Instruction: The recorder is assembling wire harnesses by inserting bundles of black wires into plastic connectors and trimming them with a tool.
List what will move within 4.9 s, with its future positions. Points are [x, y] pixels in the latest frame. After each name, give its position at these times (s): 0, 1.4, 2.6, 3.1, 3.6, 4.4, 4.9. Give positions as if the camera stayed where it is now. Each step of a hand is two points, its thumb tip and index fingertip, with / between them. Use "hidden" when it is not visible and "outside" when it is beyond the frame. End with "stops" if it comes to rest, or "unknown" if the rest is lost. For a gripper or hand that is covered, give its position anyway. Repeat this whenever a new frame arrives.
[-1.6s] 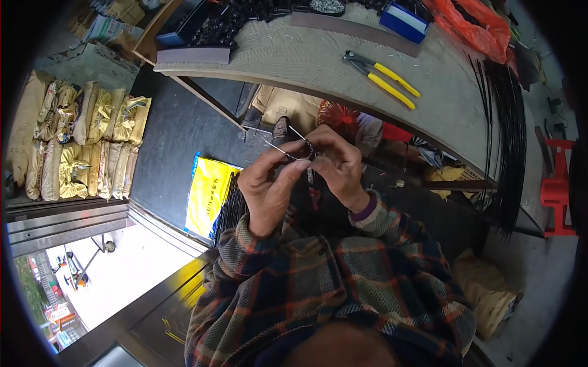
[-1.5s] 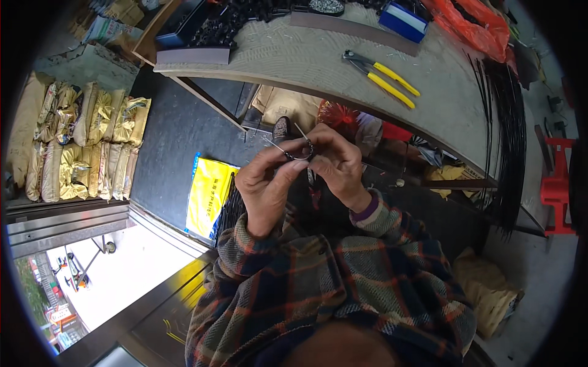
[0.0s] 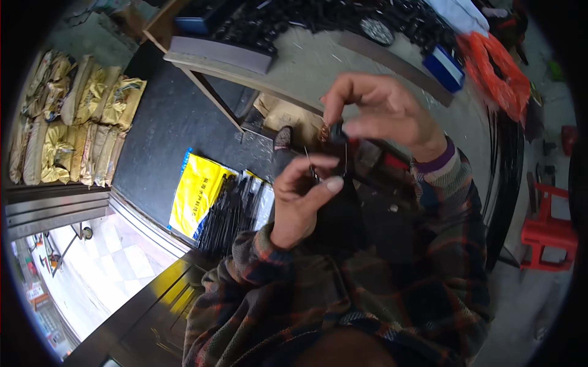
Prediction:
wire-tied bundle of black rods: [322, 177] [381, 200] [337, 247] [324, 231] [313, 221] [321, 245] [327, 232]
black cylindrical plastic connector: [336, 132] [392, 195] [341, 242] [329, 224] [311, 210] [317, 238] [323, 223]
left hand: [339, 182]/[330, 161] [383, 208]/[382, 183] [337, 254]/[340, 228] [324, 234]/[323, 215] [311, 220]/[306, 190] [335, 248]/[327, 226] [321, 244]/[340, 211]
right hand: [348, 113]/[334, 104] [393, 201]/[404, 193] [350, 259]/[356, 232] [328, 234]/[347, 210] [316, 219]/[332, 204] [327, 232]/[326, 222] [416, 150]/[423, 140]

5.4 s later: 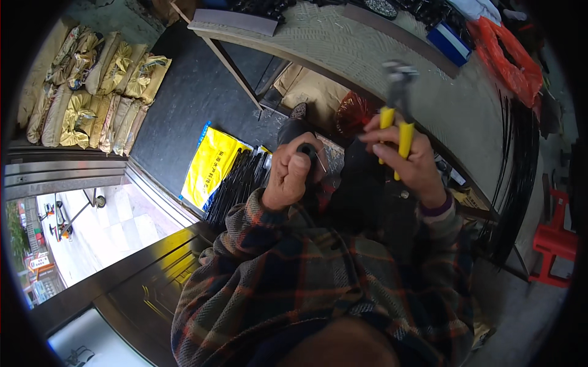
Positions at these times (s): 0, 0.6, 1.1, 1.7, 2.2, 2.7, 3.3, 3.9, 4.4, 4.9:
yellow-handled cutting pliers: [397, 115] [365, 153] [375, 204] [388, 223] [381, 205] [370, 169] [357, 160] outside outside [391, 118]
black cylindrical plastic connector: [306, 151] [299, 155] [323, 196] [344, 210] [330, 189] [325, 163] [304, 137] [306, 130] [283, 127] [321, 154]
left hand: [296, 159]/[320, 159] [290, 160]/[314, 145] [341, 229]/[351, 185] [350, 237]/[372, 192] [343, 224]/[362, 180] [345, 184]/[342, 148] [300, 141]/[321, 125] [302, 130]/[324, 124] [271, 125]/[302, 119] [314, 157]/[335, 142]
right hand: [387, 141]/[378, 134] [381, 139]/[373, 129] [395, 224]/[392, 191] [406, 241]/[393, 209] [403, 233]/[387, 198] [382, 176]/[378, 158] [352, 169]/[352, 157] [381, 9]/[388, 7] [382, 10]/[385, 13] [335, 157]/[339, 145]

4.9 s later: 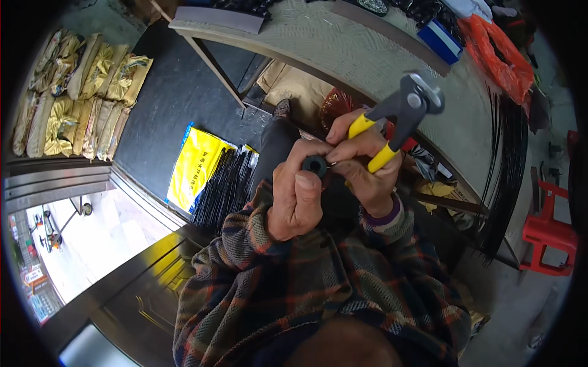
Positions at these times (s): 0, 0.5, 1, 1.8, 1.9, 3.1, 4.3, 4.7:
yellow-handled cutting pliers: [388, 127] [405, 175] [332, 153] [345, 153] [346, 153] [403, 97] [448, 97] [448, 97]
black cylindrical plastic connector: [314, 166] [324, 190] [255, 167] [275, 169] [276, 170] [152, 161] hidden hidden
left hand: [309, 173]/[328, 151] [319, 204]/[337, 170] [238, 174]/[280, 155] [265, 177]/[294, 152] [267, 179]/[294, 151] [134, 190]/[148, 156] [267, 145]/[259, 123] [275, 150]/[273, 134]
right hand: [330, 169]/[333, 156] [333, 192]/[343, 185] [331, 159]/[329, 146] [368, 141]/[363, 123] [369, 144]/[363, 126] [399, 111]/[401, 93] [498, 164]/[502, 168] [497, 166]/[499, 170]

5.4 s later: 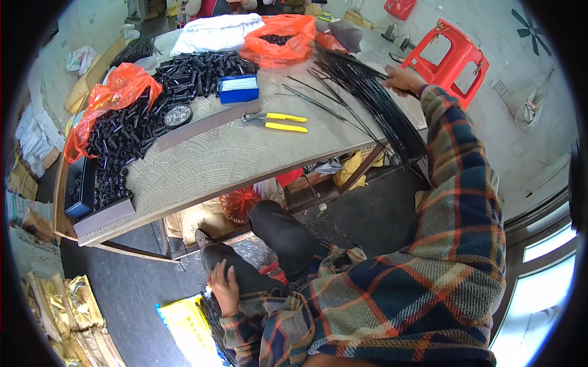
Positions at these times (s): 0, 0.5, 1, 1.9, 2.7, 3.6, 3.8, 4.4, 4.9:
bundle of long thin black rods: [381, 78] [375, 41] [374, 19] [187, 93] [195, 132] [205, 149] [203, 154] [249, 142] [266, 142]
left hand: [230, 269]/[224, 263] [239, 262]/[235, 256] [245, 261]/[240, 256] [184, 74]/[200, 74] [200, 120]/[202, 102] [197, 115]/[192, 101] [196, 122]/[188, 106] [230, 164]/[213, 155] [247, 187]/[249, 183]
right hand: [384, 81]/[393, 86] [374, 45]/[380, 47] outside [258, 141]/[247, 116] [221, 147]/[218, 152] [358, 112]/[364, 111] [344, 120]/[348, 113] [268, 158]/[258, 172] [293, 143]/[278, 162]

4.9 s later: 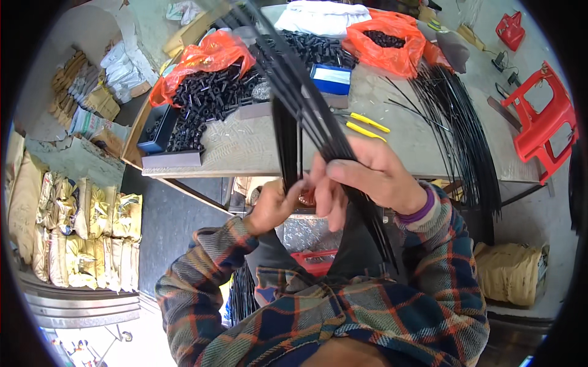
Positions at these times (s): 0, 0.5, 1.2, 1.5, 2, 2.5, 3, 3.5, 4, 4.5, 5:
bundle of long thin black rods: [326, 147] [289, 157] [297, 156] [294, 151] [293, 150] [293, 149] [293, 148] [293, 149] [292, 149] [292, 153] [293, 154]
thin straight metal wire: hidden hidden hidden hidden hidden [310, 99] [308, 97] [309, 97] [297, 92] [298, 93] [308, 97]
left hand: [302, 180]/[308, 177] [267, 126]/[273, 90] [303, 181]/[307, 144] [292, 167]/[306, 141] [287, 163]/[303, 137] [282, 162]/[303, 139] [282, 160]/[303, 140] [283, 161]/[301, 140] [286, 160]/[300, 138] [283, 158]/[300, 134] [284, 163]/[303, 134]
right hand: [335, 163]/[319, 176] [294, 193]/[287, 194] [327, 222]/[326, 217] [330, 75]/[330, 76] [332, 65]/[333, 65] [320, 96]/[316, 96] [318, 95]/[314, 95] [323, 95]/[314, 93] [311, 94]/[304, 93] [308, 91]/[306, 90] [318, 92]/[312, 89]

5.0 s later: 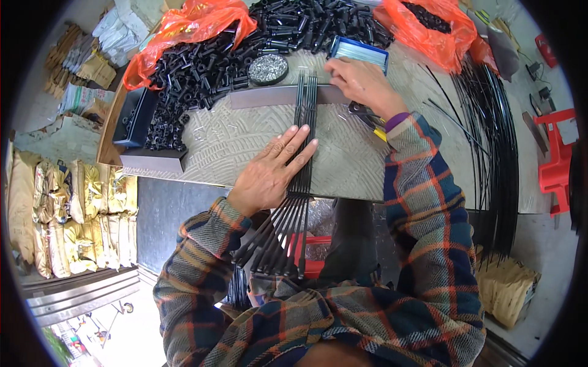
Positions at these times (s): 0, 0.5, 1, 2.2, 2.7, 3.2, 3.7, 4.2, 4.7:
thin straight metal wire: [326, 81] [320, 77] [329, 84] [317, 85] [316, 86] [314, 84] [315, 85] [310, 84] [308, 84]
left hand: [288, 174]/[315, 140] [293, 178]/[317, 144] [290, 175]/[315, 140] [314, 221]/[310, 158] unknown
right hand: [340, 76]/[332, 71] [330, 76]/[331, 73] [342, 78]/[341, 77] [339, 82]/[334, 79] [340, 82]/[330, 81] [335, 82]/[330, 83] [345, 84]/[330, 80] [327, 81]/[324, 80] [317, 81]/[315, 75]

